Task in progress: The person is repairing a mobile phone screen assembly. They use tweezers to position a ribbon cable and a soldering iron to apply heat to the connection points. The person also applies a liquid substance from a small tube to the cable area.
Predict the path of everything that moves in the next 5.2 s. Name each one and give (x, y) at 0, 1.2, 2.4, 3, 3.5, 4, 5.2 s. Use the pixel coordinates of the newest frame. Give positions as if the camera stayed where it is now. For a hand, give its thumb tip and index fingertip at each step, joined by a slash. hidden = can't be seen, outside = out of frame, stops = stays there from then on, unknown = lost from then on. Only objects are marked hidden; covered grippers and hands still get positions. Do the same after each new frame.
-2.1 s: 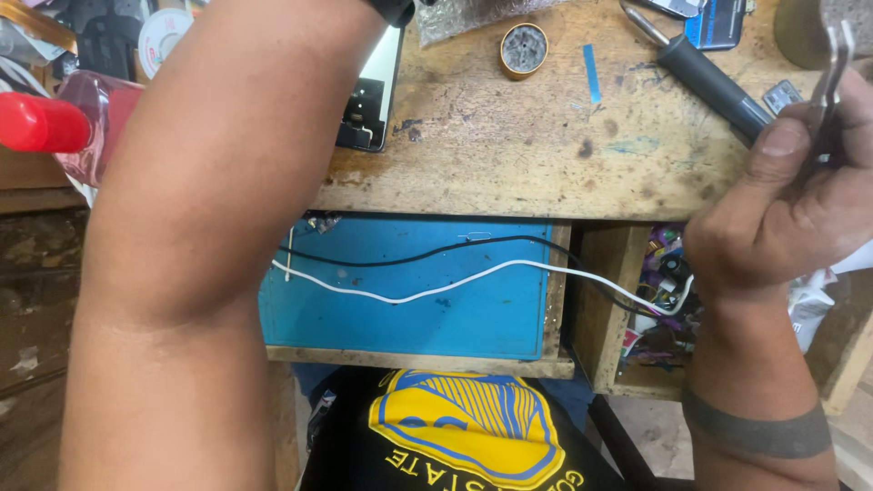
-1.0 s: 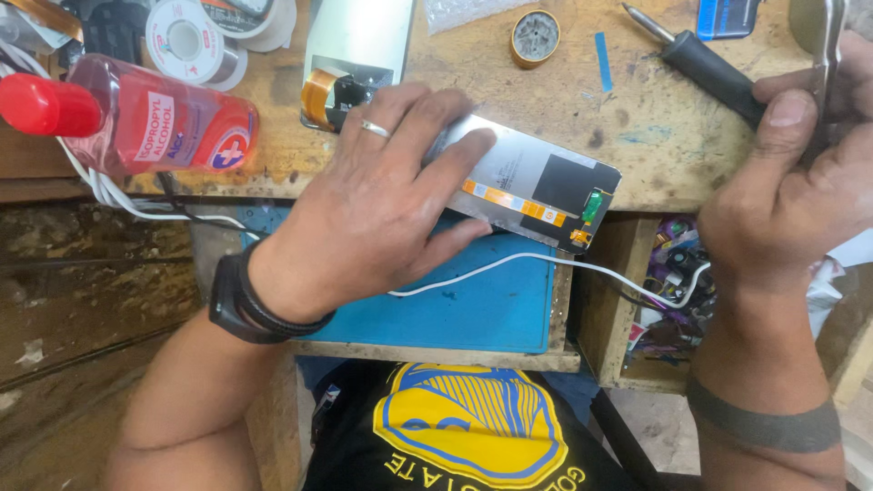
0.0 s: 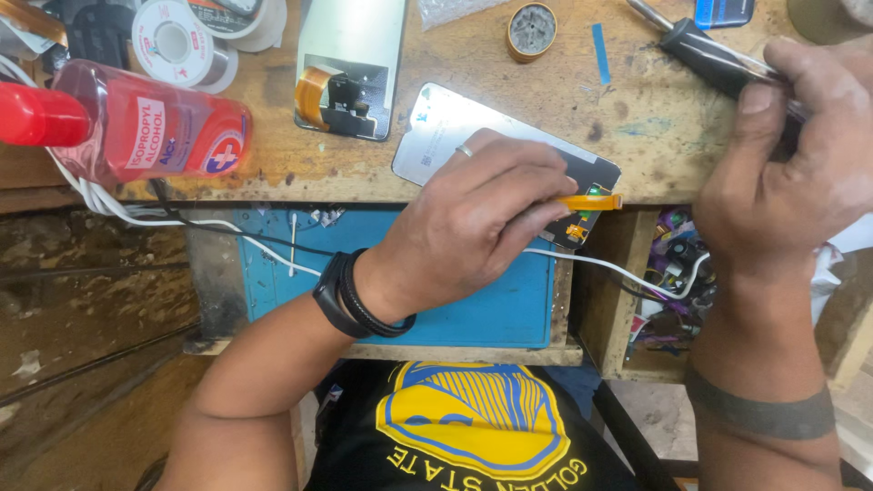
silver-backed phone screen with long orange ribbon cable: (505, 166) (506, 160) (498, 162) (496, 162) (499, 162) (506, 152) (520, 151)
curved metal tweezers: (757, 74) (655, 112) (609, 47) (610, 48) (760, 72) hidden hidden
left hand: (551, 215)/(563, 186) (541, 214)/(563, 172) (524, 217)/(553, 183) (526, 214)/(552, 183) (549, 210)/(552, 180) (563, 173)/(561, 150) (564, 170)/(574, 134)
right hand: (775, 103)/(781, 62) (678, 143)/(665, 120) (621, 61)/(619, 31) (636, 84)/(632, 47) (751, 127)/(767, 95) (815, 167)/(843, 130) outside

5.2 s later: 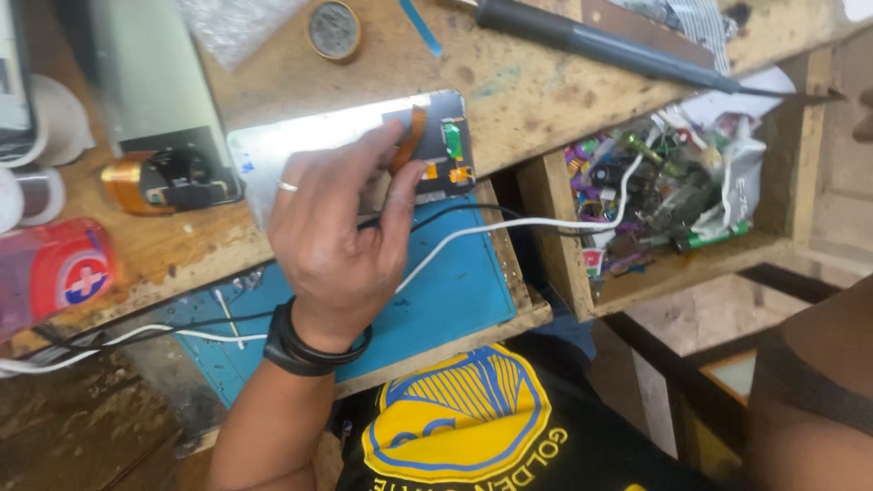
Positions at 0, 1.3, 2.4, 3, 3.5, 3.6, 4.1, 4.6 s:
silver-backed phone screen with long orange ribbon cable: (352, 160) (343, 165) (351, 156) (346, 161) (346, 160) (346, 160) (323, 169) (317, 166)
white and red toothbrush: hidden (674, 153) (739, 154) (798, 160) (816, 181) (792, 175) outside (599, 9)
left hand: (413, 158)/(395, 123) (421, 175)/(403, 152) (422, 169)/(407, 141) (419, 172)/(404, 144) (415, 171)/(400, 145) (416, 168)/(400, 140) (392, 161)/(370, 133) (394, 145)/(369, 119)
right hand: (795, 115)/(805, 85) (671, 170)/(688, 145) (728, 195)/(753, 142) (740, 166)/(744, 135) (754, 179)/(782, 148) (752, 175)/(755, 151) (620, 75)/(608, 52) (598, 58)/(588, 30)

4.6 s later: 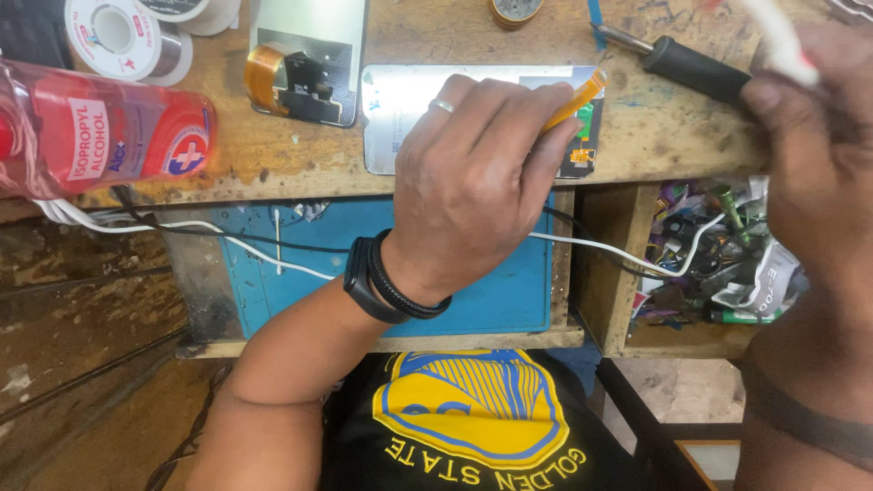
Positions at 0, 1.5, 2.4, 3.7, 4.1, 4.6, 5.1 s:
silver-backed phone screen with long orange ribbon cable: (483, 121) (484, 128) (489, 129) (487, 130) (487, 130) (493, 134) (506, 132)
left hand: (566, 124)/(562, 90) (576, 127)/(569, 98) (579, 125)/(574, 100) (579, 125)/(571, 100) (579, 127)/(571, 102) (586, 130)/(578, 105) (588, 129)/(589, 105)
right hand: (771, 105)/(771, 75) (843, 77)/(782, 48) outside/(785, 73) outside/(801, 91) outside/(800, 86) outside/(796, 77) (869, 287)/(839, 263)

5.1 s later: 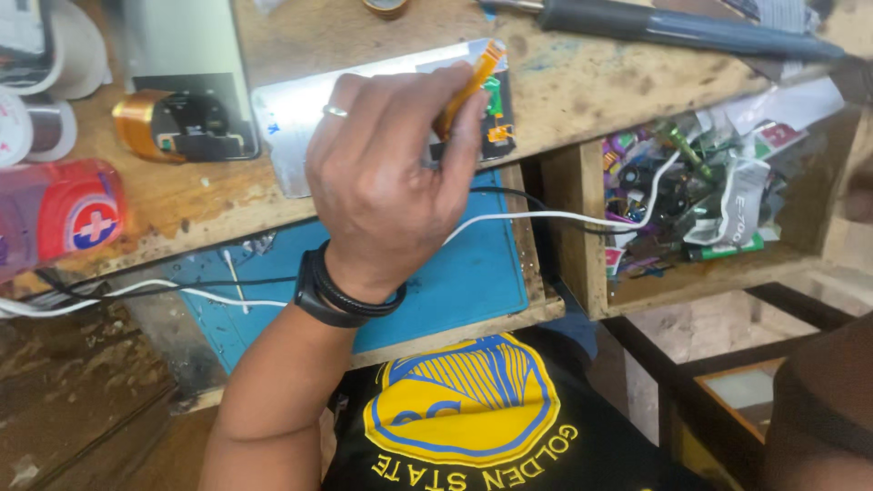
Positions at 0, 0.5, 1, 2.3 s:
silver-backed phone screen with long orange ribbon cable: (385, 119) (378, 116) (362, 122) (351, 124)
white and red toothbrush: hidden (723, 192) (675, 203) (675, 203)
soldering iron with dark grey handle: (662, 27) (662, 27) (662, 27) (633, 73)
left hand: (474, 95)/(460, 70) (469, 90)/(451, 72) (454, 98)/(437, 73) (460, 77)/(430, 65)
right hand: (815, 188)/(784, 169) (787, 157)/(782, 132) (777, 8)/outside (592, 69)/(597, 11)

